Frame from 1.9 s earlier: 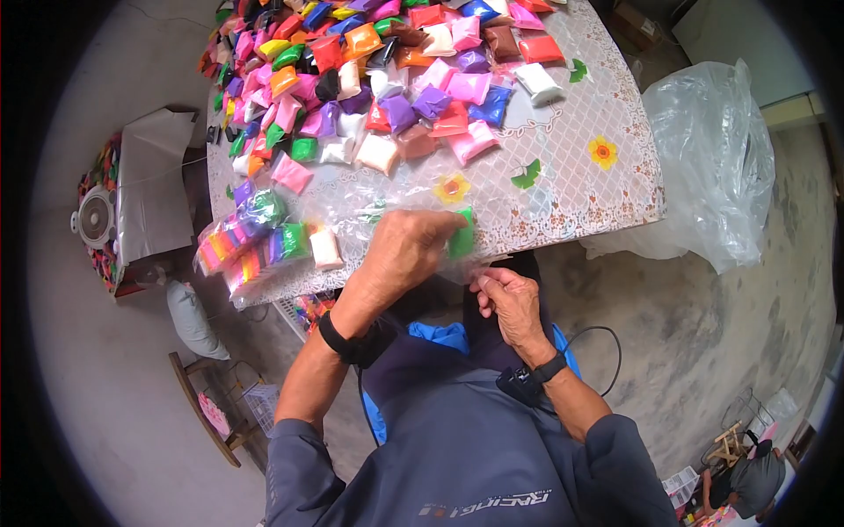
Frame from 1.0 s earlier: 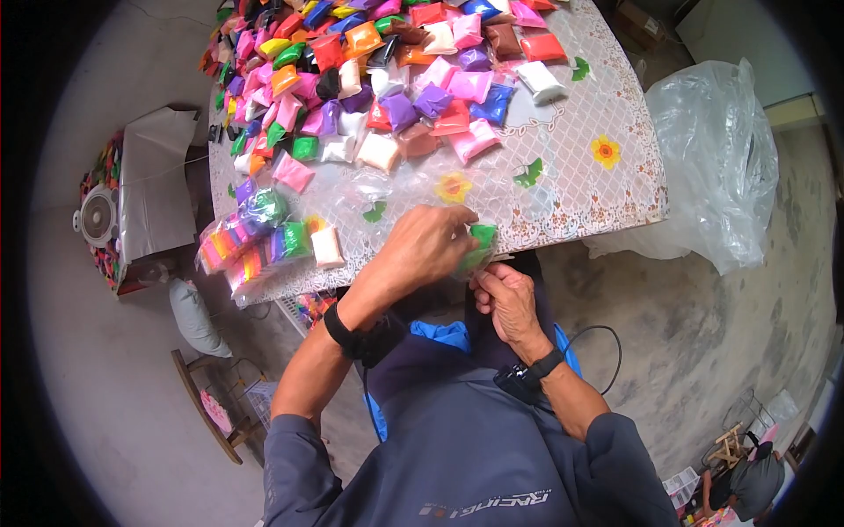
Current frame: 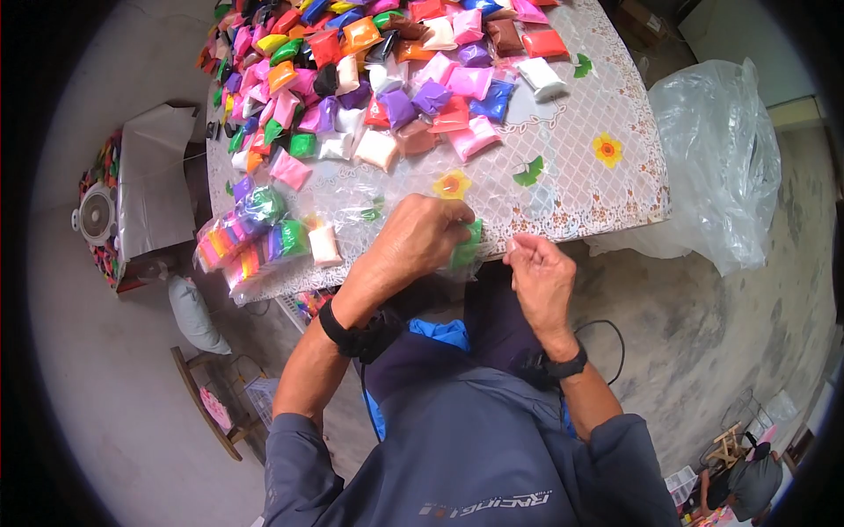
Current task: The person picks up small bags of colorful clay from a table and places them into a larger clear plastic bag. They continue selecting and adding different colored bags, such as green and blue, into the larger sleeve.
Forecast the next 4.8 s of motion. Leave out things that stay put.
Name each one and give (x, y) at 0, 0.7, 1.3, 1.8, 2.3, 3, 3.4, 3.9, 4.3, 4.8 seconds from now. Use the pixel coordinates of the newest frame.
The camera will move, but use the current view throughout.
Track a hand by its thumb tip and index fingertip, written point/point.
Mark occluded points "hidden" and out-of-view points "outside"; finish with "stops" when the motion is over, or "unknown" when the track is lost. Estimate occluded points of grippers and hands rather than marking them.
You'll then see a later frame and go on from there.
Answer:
green clay packet: (468, 244) (468, 245) (474, 257) (481, 228) (485, 218) (490, 209) stops
clear plastic sleeve: (422, 253) (423, 255) (428, 260) (432, 243) (440, 241) stops
left hand: (461, 229)/(463, 216) (462, 230)/(465, 218) (459, 241)/(461, 236) (461, 243)/(475, 209) (464, 225)/(479, 190) (474, 219)/(480, 181) (471, 201)/(475, 179) (472, 205)/(487, 177) (473, 198)/(482, 182) (471, 197)/(476, 181)
right hand: (513, 241)/(511, 237) (501, 221)/(494, 222) (501, 205)/(495, 208) (503, 171)/(495, 175) (502, 166)/(493, 167) (512, 210)/(509, 196) (511, 205)/(509, 197) (509, 208)/(508, 200) (509, 207)/(508, 199) (514, 245)/(519, 225)

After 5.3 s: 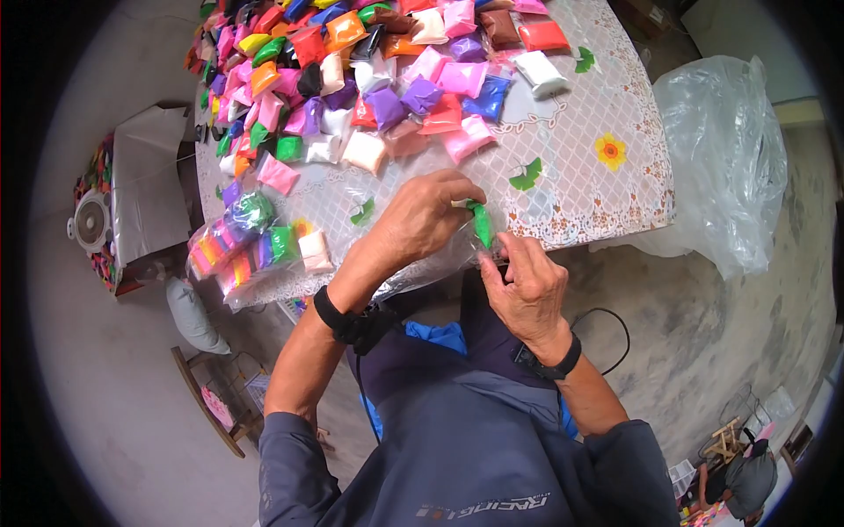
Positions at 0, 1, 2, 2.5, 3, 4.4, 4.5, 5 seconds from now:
clear plastic sleeve: (438, 260) (439, 270) (434, 279) (436, 286) stops
left hand: (459, 212)/(475, 195) (475, 202)/(478, 194) (468, 221)/(476, 203) (477, 213)/(480, 213) (477, 220)/(483, 212) (477, 218)/(478, 209) (473, 219)/(477, 208) (470, 225)/(480, 210)
right hand: (486, 258)/(500, 235) (498, 242)/(502, 233) (483, 242)/(496, 222) (493, 238)/(496, 231) stops

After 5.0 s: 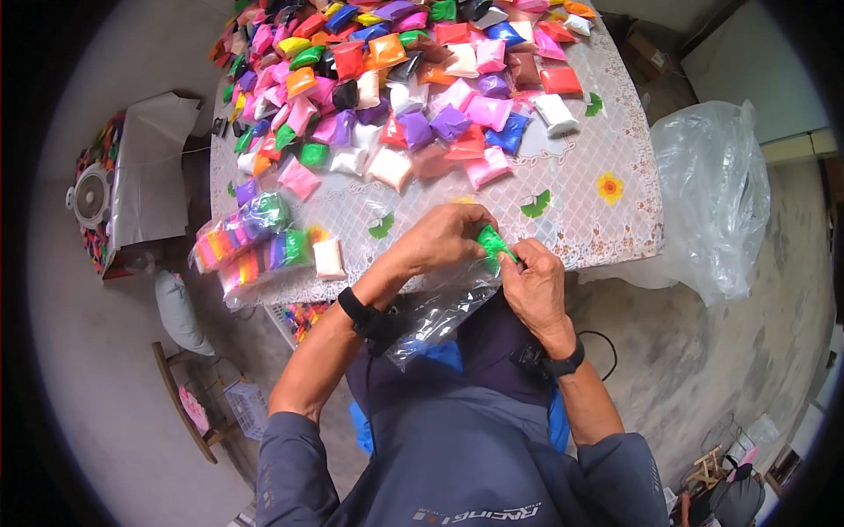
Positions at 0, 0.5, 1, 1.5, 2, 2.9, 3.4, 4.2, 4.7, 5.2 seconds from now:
clear plastic sleeve: (444, 299) (444, 299) (435, 283) (422, 285) (438, 279) (426, 248) (430, 249) (413, 252) (418, 247) (418, 247)
left hand: (485, 244)/(494, 232) (482, 239)/(485, 224) (436, 248)/(434, 234) (347, 347)/(323, 328) (374, 363)/(362, 309) (347, 299)/(353, 282) (353, 301)/(364, 285) (371, 333)/(371, 318) (363, 349)/(363, 338) (352, 352)/(352, 342)
right hand: (505, 254)/(511, 255) (504, 254)/(511, 255) (496, 262)/(503, 256) (498, 264)/(505, 260) (505, 262)/(509, 263) (493, 269)/(509, 260) (506, 265)/(521, 263) (477, 233)/(509, 242) (508, 241)/(529, 244) (535, 287)/(545, 281)

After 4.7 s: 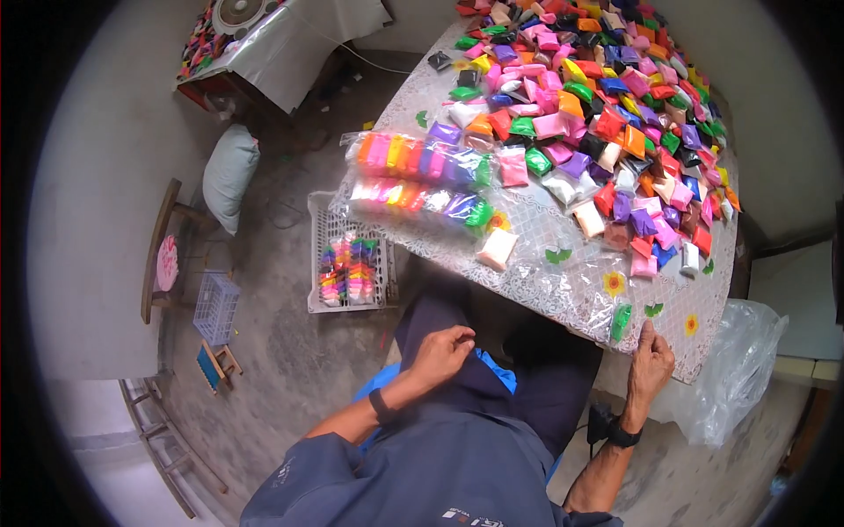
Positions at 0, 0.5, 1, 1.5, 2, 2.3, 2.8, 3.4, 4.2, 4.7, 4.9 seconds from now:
left hand: (470, 338)/(471, 329) (462, 335)/(463, 326) (452, 308)/(455, 310) (452, 307)/(453, 312) (450, 305)/(452, 309) (451, 304)/(452, 308) (453, 304)/(450, 307) (452, 295)/(454, 297) (457, 302)/(459, 307) (484, 304)/(486, 300) (496, 300)/(497, 297)
right hand: (646, 321)/(646, 332) (637, 361)/(637, 361) (591, 387)/(597, 385) (651, 361)/(654, 360) (682, 287)/(688, 280) (667, 264)/(682, 240) (663, 266)/(674, 239) (666, 258)/(669, 237) (673, 262)/(664, 262) (683, 263)/(676, 260) (681, 268)/(674, 265)

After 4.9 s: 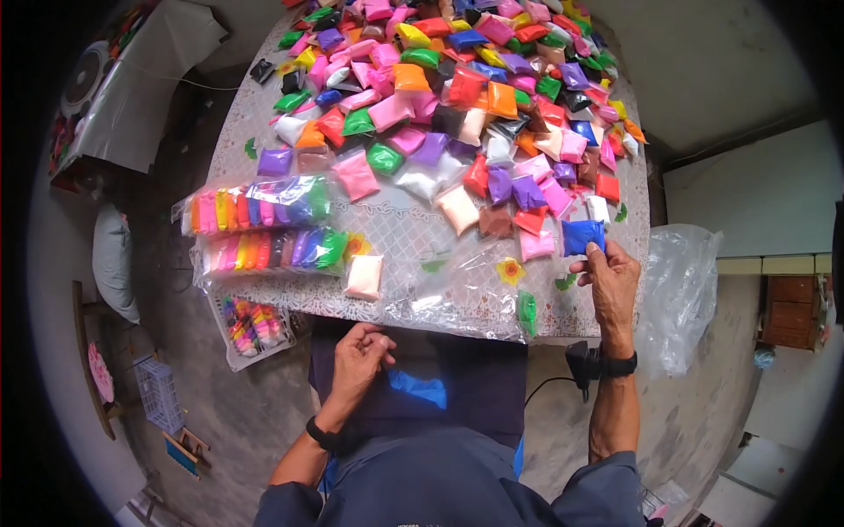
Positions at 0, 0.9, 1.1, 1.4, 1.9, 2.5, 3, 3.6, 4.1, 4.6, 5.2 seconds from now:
blue clay packet: (583, 237) (422, 318) (413, 317) (399, 339) (382, 385) (402, 415) (415, 428) (423, 429) (417, 432) (432, 421) (429, 408)
left hand: (383, 334)/(384, 326) (410, 332)/(413, 318) (411, 331)/(421, 327) (371, 339)/(392, 347) (381, 390)/(384, 380) (400, 406)/(399, 402) (416, 410)/(416, 404) (423, 404)/(431, 410) (427, 430)/(425, 424) (436, 427)/(433, 417) (435, 420)/(431, 405)
right hand: (590, 241)/(580, 237) (421, 323)/(414, 319) (412, 321)/(405, 320) (402, 341)/(395, 339) (388, 382)/(384, 376) (404, 412)/(405, 409) (421, 417)/(422, 420) (435, 408)/(432, 412) (423, 413)/(419, 411) (446, 392)/(439, 408) (433, 408)/(437, 410)

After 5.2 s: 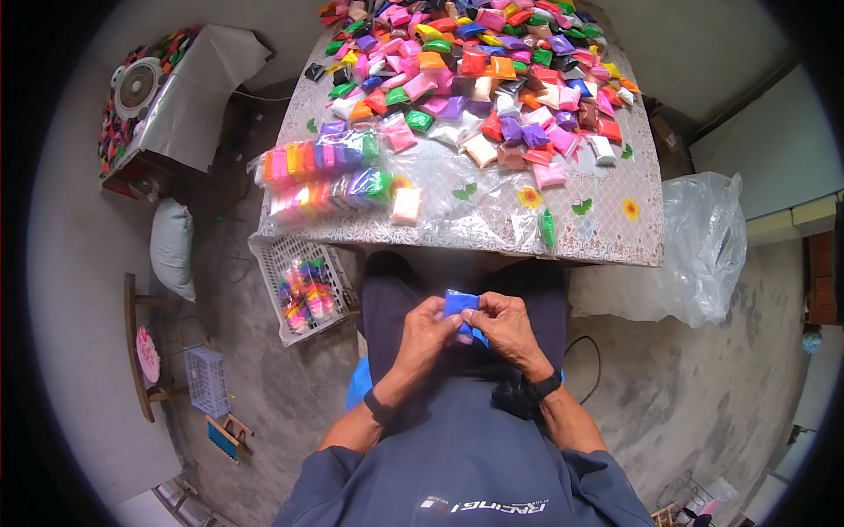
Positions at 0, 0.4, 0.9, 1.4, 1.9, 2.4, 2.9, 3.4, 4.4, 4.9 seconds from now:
blue clay packet: (460, 310) (456, 305) (460, 314) (464, 331) (469, 331) (468, 331) (468, 325) (475, 319) stops
left hand: (464, 314)/(462, 305) (455, 310)/(457, 302) (453, 310)/(458, 310) (467, 322)/(468, 320) (471, 326)/(466, 322) (466, 329)/(465, 327) (461, 320)/(457, 320) (475, 321)/(467, 314) (466, 310)/(461, 306) (465, 311)/(462, 305)
right hand: (465, 310)/(469, 314) (460, 319)/(458, 320) (462, 326)/(467, 335) (466, 315)/(464, 312) (476, 306)/(474, 310) (472, 319)/(472, 324) (469, 314)/(471, 321) (480, 302)/(479, 311) (473, 313)/(470, 312) (471, 317)/(467, 315)

